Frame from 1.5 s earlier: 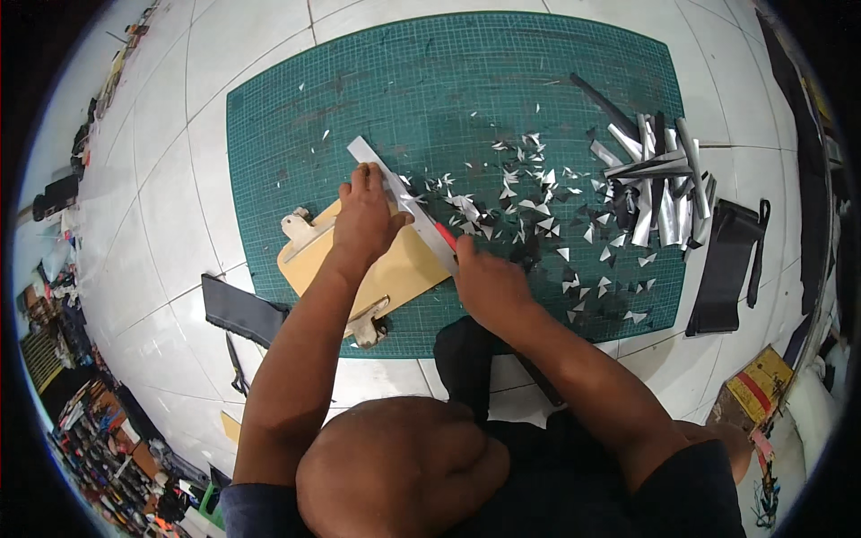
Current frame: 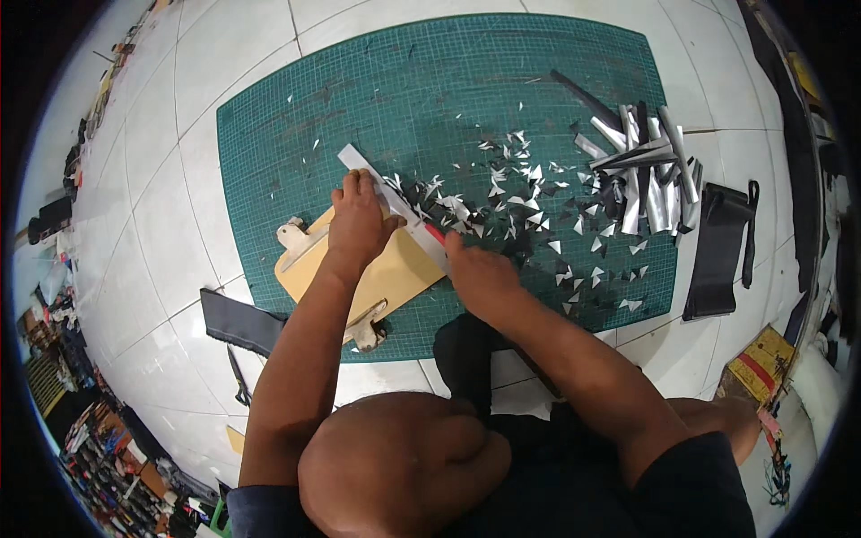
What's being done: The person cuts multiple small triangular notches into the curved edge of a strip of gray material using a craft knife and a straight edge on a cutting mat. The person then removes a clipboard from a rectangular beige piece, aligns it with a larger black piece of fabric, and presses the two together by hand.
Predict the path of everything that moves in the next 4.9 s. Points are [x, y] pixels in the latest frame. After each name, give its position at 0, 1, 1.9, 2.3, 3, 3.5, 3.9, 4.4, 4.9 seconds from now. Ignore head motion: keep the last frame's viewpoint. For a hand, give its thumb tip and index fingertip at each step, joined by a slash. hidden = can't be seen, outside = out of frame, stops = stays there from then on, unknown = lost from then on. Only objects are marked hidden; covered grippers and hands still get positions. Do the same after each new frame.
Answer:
red utility knife: [435, 234] [469, 248] [412, 199] [444, 212] [418, 247] [412, 245] [419, 245] [430, 241] [419, 241]
long steel ruler: [401, 213] [416, 231] [522, 194] stops
tan cardboard template: [373, 272] [373, 272] [360, 277] [355, 283] [361, 279] stops
left hand: [397, 217]/[365, 167] [402, 216]/[363, 160] [404, 252]/[374, 198] [385, 221]/[369, 207] stops
right hand: [455, 257]/[456, 245] [481, 284]/[492, 268] [418, 222]/[430, 210] [448, 239]/[461, 221] [440, 273]/[442, 257] [435, 266]/[436, 252] [444, 268]/[445, 258] [447, 272]/[454, 257] [441, 268]/[442, 258]

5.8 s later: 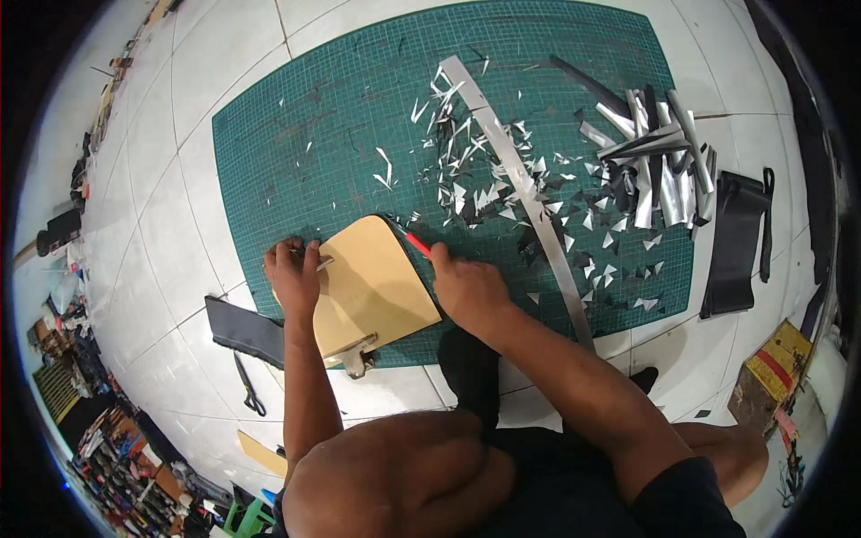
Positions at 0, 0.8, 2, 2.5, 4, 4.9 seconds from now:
red utility knife: [417, 245] [429, 260] [564, 246] [570, 211] [597, 200] [597, 200]
long steel ruler: [529, 195] [529, 195] [533, 214] [545, 221] [542, 230] [542, 230]
tan cardboard template: [361, 288] [353, 289] [357, 292] [359, 294] [366, 276] [395, 286]
metal bulldog clip: [309, 264] [285, 280] [290, 293] [292, 299] [308, 280] [359, 331]
metal bulldog clip: [352, 356] [361, 355] [372, 361] [379, 358] [398, 335] [439, 317]
left hand: [310, 240]/[296, 243] [367, 231]/[335, 207] [364, 245]/[326, 223] [363, 248]/[320, 230] [388, 338]/[381, 345] [365, 386]/[396, 361]
right hand: [441, 270]/[446, 254] [444, 286]/[451, 269] [557, 266]/[578, 254] [560, 238]/[578, 222] [540, 311]/[540, 291] [426, 310]/[434, 307]

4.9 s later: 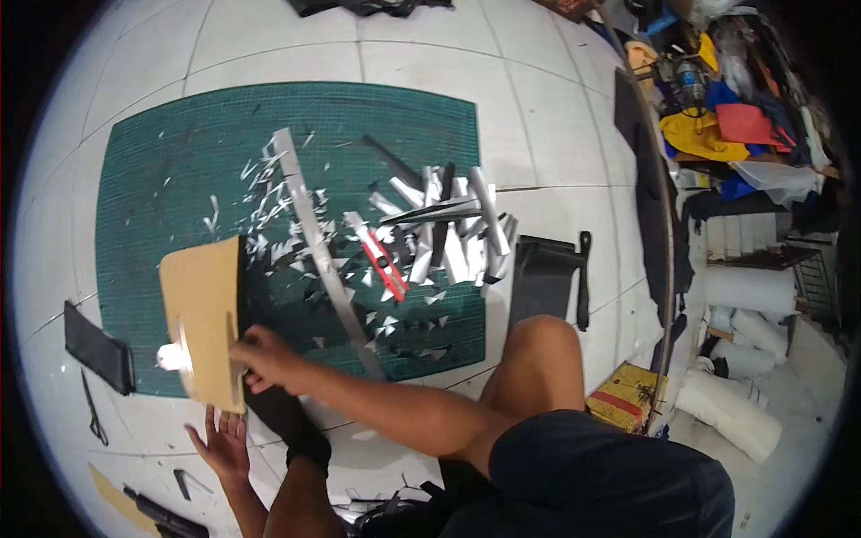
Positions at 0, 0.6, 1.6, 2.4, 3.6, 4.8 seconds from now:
tan cardboard template: [206, 320] [236, 308] [205, 332] [256, 266] [526, 401] [567, 465]
black panel with rounded corners: [242, 289] [268, 267] [219, 295] [255, 162] [509, 431] [545, 409]
metal bulldog clip: [175, 355] [188, 344] [186, 386] [167, 381] [378, 300] [453, 363]
metal bulldog clip: [238, 352] [282, 326] [312, 330] stops
left hand: [186, 418]/[212, 399] [212, 363]/[217, 357] [202, 392]/[208, 379] [152, 393]/[158, 380] [358, 275]/[354, 265] [436, 353]/[437, 336]
right hand: [228, 344]/[239, 346] [285, 309]/[292, 322] [234, 327]/[245, 315] [313, 253]/[304, 237] [538, 426]/[534, 419] [564, 488]/[565, 484]

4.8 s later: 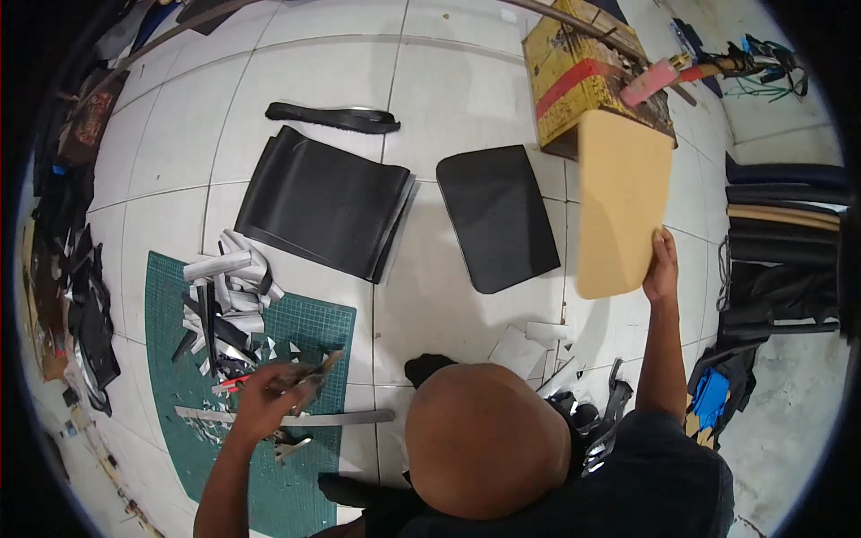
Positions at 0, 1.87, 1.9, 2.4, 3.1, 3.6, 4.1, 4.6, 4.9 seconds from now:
red utility knife: [235, 383] [235, 383] [235, 383] [235, 383] [317, 428] [383, 438] stops
long steel ruler: [289, 420] [289, 420] [289, 420] [289, 420] [289, 420] [289, 420] [289, 420] [276, 410] [262, 393]
tan cardboard template: [622, 204] [422, 130] stops
metal bulldog clip: [309, 381] [419, 317] stops
metal bulldog clip: [289, 444] [289, 444] [289, 444] [289, 444] [289, 444] [283, 450] [313, 291] [303, 249] [303, 249]
folded black fabric sheets: [327, 203] [344, 210] [343, 208] [140, 289] outside outside outside [234, 537] [234, 535]
small triangular scraps: [222, 410] [222, 410] [222, 410] [222, 410] [222, 410] [222, 410] [222, 410] [222, 410] [239, 412]
left hand: [301, 386]/[296, 369] [270, 215]/[263, 212] [271, 214]/[265, 209] [100, 324]/[97, 301] outside outside outside outside outside
right hand: [653, 230]/[650, 222] [325, 319]/[312, 308] [322, 339]/[308, 329] [305, 389]/[298, 382] [333, 421]/[323, 411] [303, 445]/[277, 435] [312, 283]/[313, 268] [324, 405]/[315, 391] [297, 360]/[293, 356]

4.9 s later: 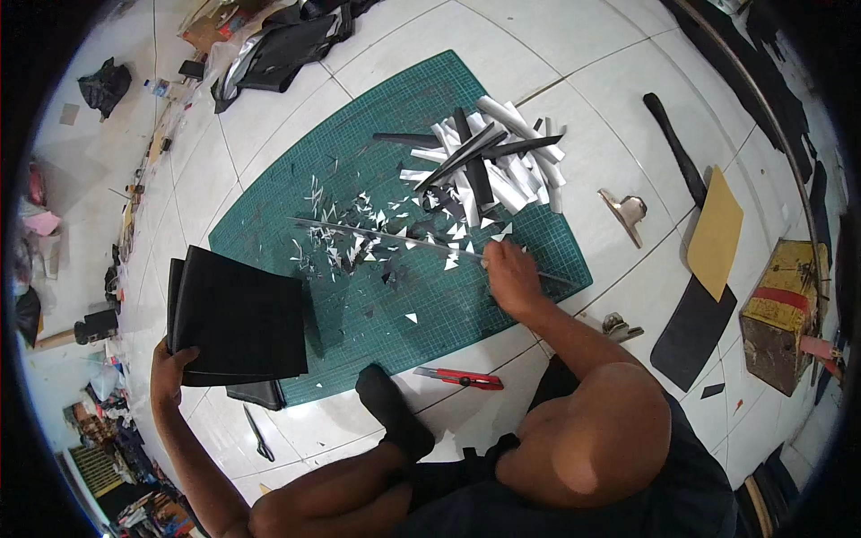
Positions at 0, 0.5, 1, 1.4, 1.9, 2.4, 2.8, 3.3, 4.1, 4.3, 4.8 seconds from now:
long steel ruler: [437, 247] [544, 147] [463, 256] [535, 197] [525, 147] stops
folded black fabric sheets: [239, 317] [241, 315] [247, 302] [246, 307] [243, 318] [241, 367] [235, 354] [251, 310] [276, 288] [273, 288] [266, 258]
pile of silver and black strips: [488, 157] [539, 127] [550, 110] stops
small triangular scraps: [383, 235] [403, 220] [403, 220] [403, 220] [403, 220] [406, 223] [462, 191] [528, 175] stops
left hand: [192, 349]/[191, 331] [196, 346]/[194, 328] [199, 333]/[198, 314] [199, 336]/[198, 318] [197, 346]/[195, 329] [206, 406]/[202, 392] [199, 390]/[197, 371] [205, 340]/[203, 322] [228, 277]/[232, 259] [233, 280]/[234, 254] [261, 276]/[246, 253]
right hand: [491, 259]/[493, 253] [569, 196]/[575, 190] [526, 276]/[515, 259] [581, 243]/[576, 224] [468, 228]/[459, 198] [300, 280]/[292, 249] [468, 180]/[472, 142] [423, 244]/[426, 203] [267, 260]/[236, 230] [266, 252]/[251, 233] [262, 236]/[264, 209]

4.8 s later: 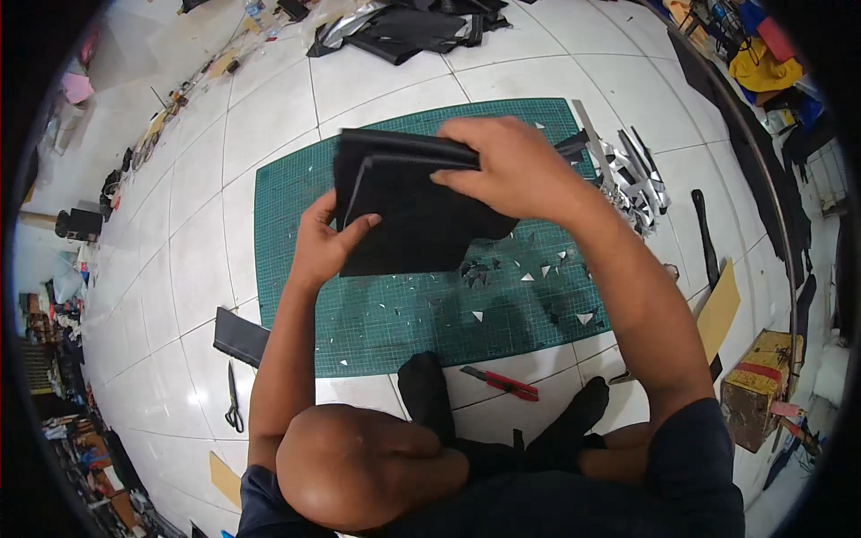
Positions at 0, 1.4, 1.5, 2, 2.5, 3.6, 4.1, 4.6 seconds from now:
folded black fabric sheets: [410, 202] [390, 256] [389, 256] [382, 258] [386, 256] [386, 253] [380, 261] [381, 262]
left hand: [379, 219]/[365, 190] [385, 259]/[378, 246] [386, 259]/[379, 246] [389, 261]/[383, 242] [387, 261]/[383, 249] [388, 259]/[385, 211] [401, 246]/[399, 231] [403, 245]/[399, 233]
right hand: [446, 177]/[451, 154] [461, 251]/[465, 223] [462, 250]/[465, 228] [447, 253]/[447, 234] [437, 243]/[448, 200] [440, 254]/[440, 221] [457, 260]/[447, 217] [465, 260]/[457, 224]

